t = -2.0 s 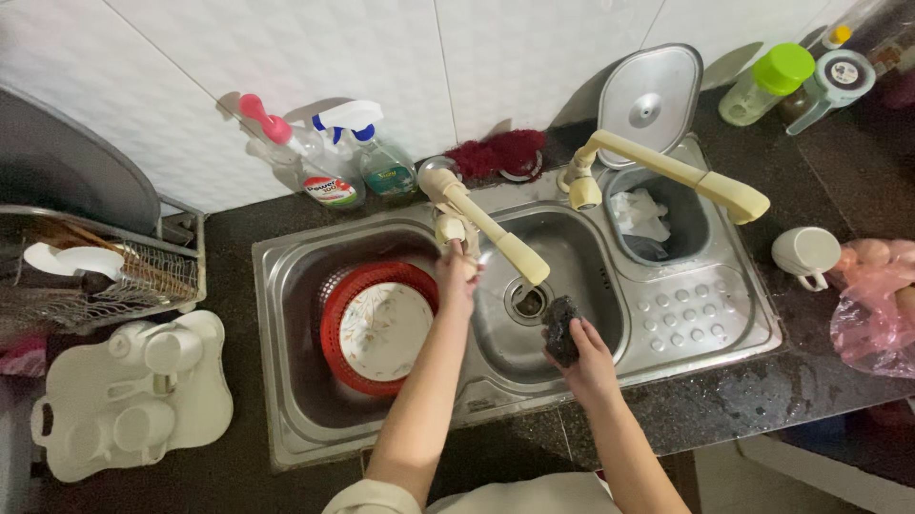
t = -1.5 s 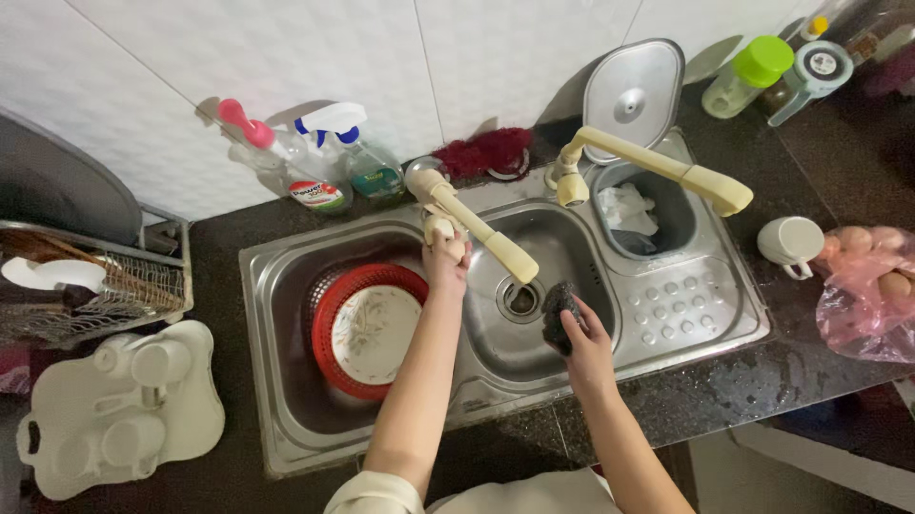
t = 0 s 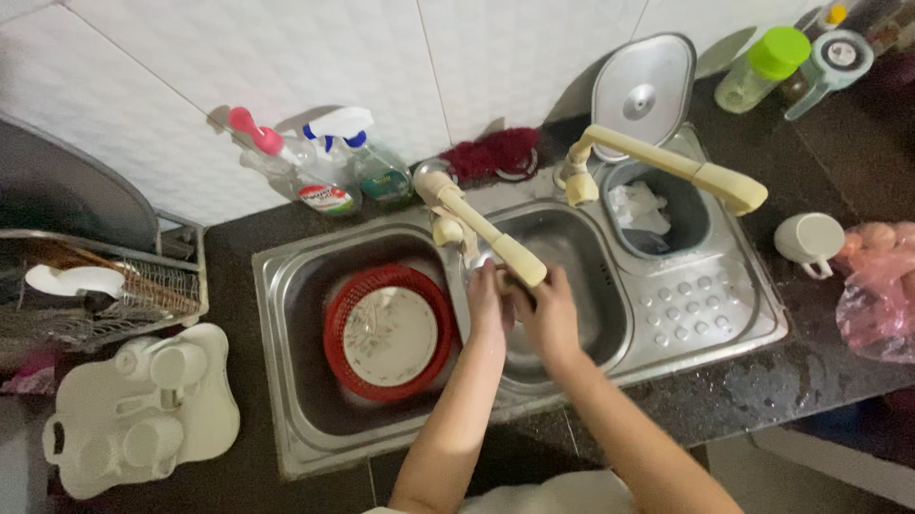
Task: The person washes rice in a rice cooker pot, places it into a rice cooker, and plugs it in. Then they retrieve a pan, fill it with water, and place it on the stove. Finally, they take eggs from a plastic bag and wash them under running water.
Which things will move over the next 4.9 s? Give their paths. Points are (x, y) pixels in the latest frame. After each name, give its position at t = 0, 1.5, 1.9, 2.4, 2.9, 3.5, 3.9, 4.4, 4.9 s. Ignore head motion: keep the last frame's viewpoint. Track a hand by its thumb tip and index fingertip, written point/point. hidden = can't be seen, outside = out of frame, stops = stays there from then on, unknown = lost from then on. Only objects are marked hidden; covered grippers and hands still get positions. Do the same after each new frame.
black scouring pad: (520, 291) (503, 282) (503, 283) (514, 285) (515, 294) (540, 288) (542, 303) (554, 272) (555, 274)
pale brown egg: (503, 286) hidden hidden hidden hidden (512, 286) (520, 289) (527, 286) (517, 288)
left hand: (489, 261)/(500, 264) (490, 270)/(512, 265) (488, 268)/(516, 264) (499, 263)/(528, 262) (494, 268)/(532, 268) (501, 269)/(526, 267) (506, 265)/(530, 263) (507, 271)/(530, 265) (500, 274)/(519, 268)
right hand: (513, 290)/(516, 270) (504, 300)/(501, 281) (506, 305)/(504, 287) (522, 302)/(521, 285) (518, 311)/(519, 287) (523, 284)/(530, 264) (530, 308)/(536, 287) (545, 277)/(549, 261) (549, 268)/(551, 253)

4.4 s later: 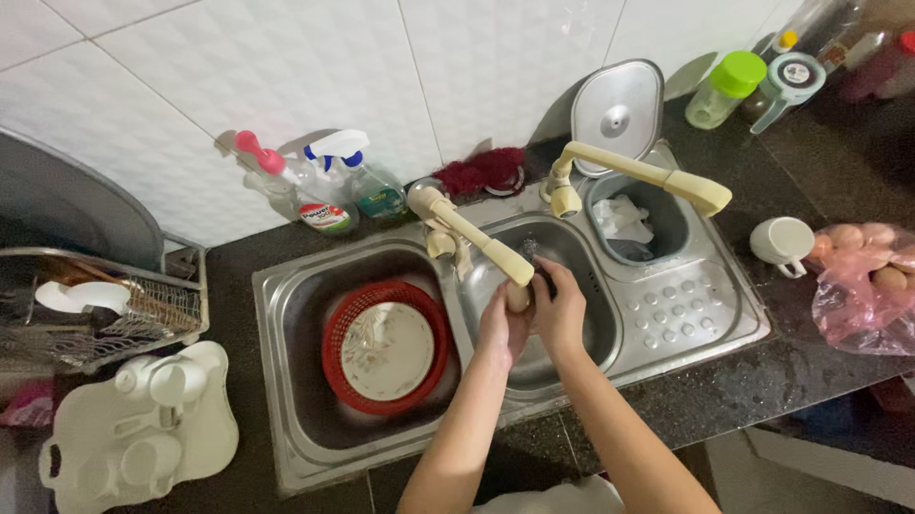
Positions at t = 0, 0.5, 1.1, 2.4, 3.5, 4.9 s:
black scouring pad: (542, 278) (543, 282) (509, 298) (528, 296) (544, 314) (562, 326)
pale brown egg: (518, 296) (509, 299) hidden (503, 300) (491, 287) (476, 301)
left hand: (498, 282)/(520, 275) (492, 286)/(511, 280) (482, 287)/(509, 288) (486, 284)/(500, 282) (471, 271)/(489, 269) (459, 282)/(475, 287)
right hand: (533, 283)/(536, 268) (537, 277)/(539, 262) (504, 306)/(506, 287) (514, 292)/(517, 280) (541, 312)/(542, 297) (573, 322)/(569, 307)

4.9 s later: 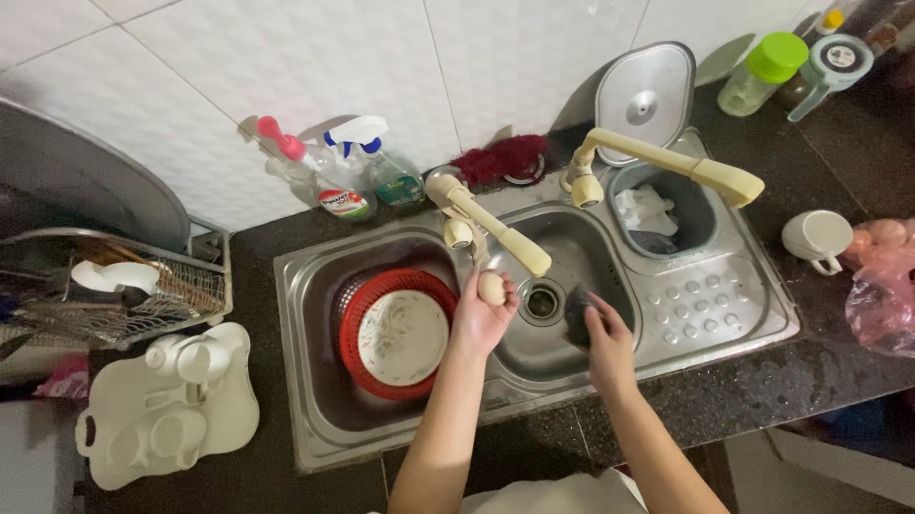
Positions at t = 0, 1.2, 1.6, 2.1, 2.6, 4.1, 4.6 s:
black scouring pad: (579, 316) (545, 283) (548, 279) (657, 311) (678, 318) (694, 324) (694, 324)
pale brown egg: (492, 288) (519, 285) (529, 286) (538, 283) (534, 282) hidden hidden
left hand: (475, 269)/(490, 274) (504, 267)/(514, 268) (522, 262)/(539, 267) (537, 265)/(543, 265) (540, 266)/(542, 268) (541, 258)/(535, 241) (549, 258)/(540, 252)
right hand: (591, 312)/(586, 297) (529, 277)/(532, 266) (537, 279)/(537, 267) (638, 306)/(646, 293) (643, 320)/(667, 294) (557, 259)/(531, 251) (596, 293)/(580, 291)

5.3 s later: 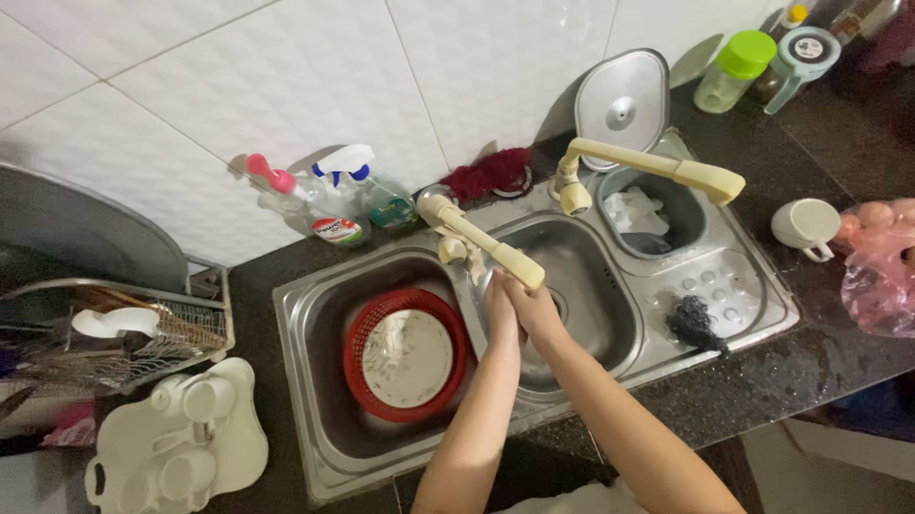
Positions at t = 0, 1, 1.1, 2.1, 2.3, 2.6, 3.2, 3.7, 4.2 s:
pale brown egg: hidden hidden hidden (556, 308) (625, 259) (638, 325) outside outside hidden
left hand: (500, 266)/(513, 256) (538, 263)/(532, 259) (539, 262)/(540, 262) (496, 298)/(495, 276) (505, 320)/(508, 302) (587, 328)/(592, 324) outside (879, 235)/(891, 205) (872, 237)/(879, 207)
right hand: (507, 279)/(510, 268) (544, 268)/(526, 267) (541, 282)/(538, 268) (554, 322)/(544, 295) (596, 290)/(581, 270) (630, 335)/(639, 307) outside outside outside

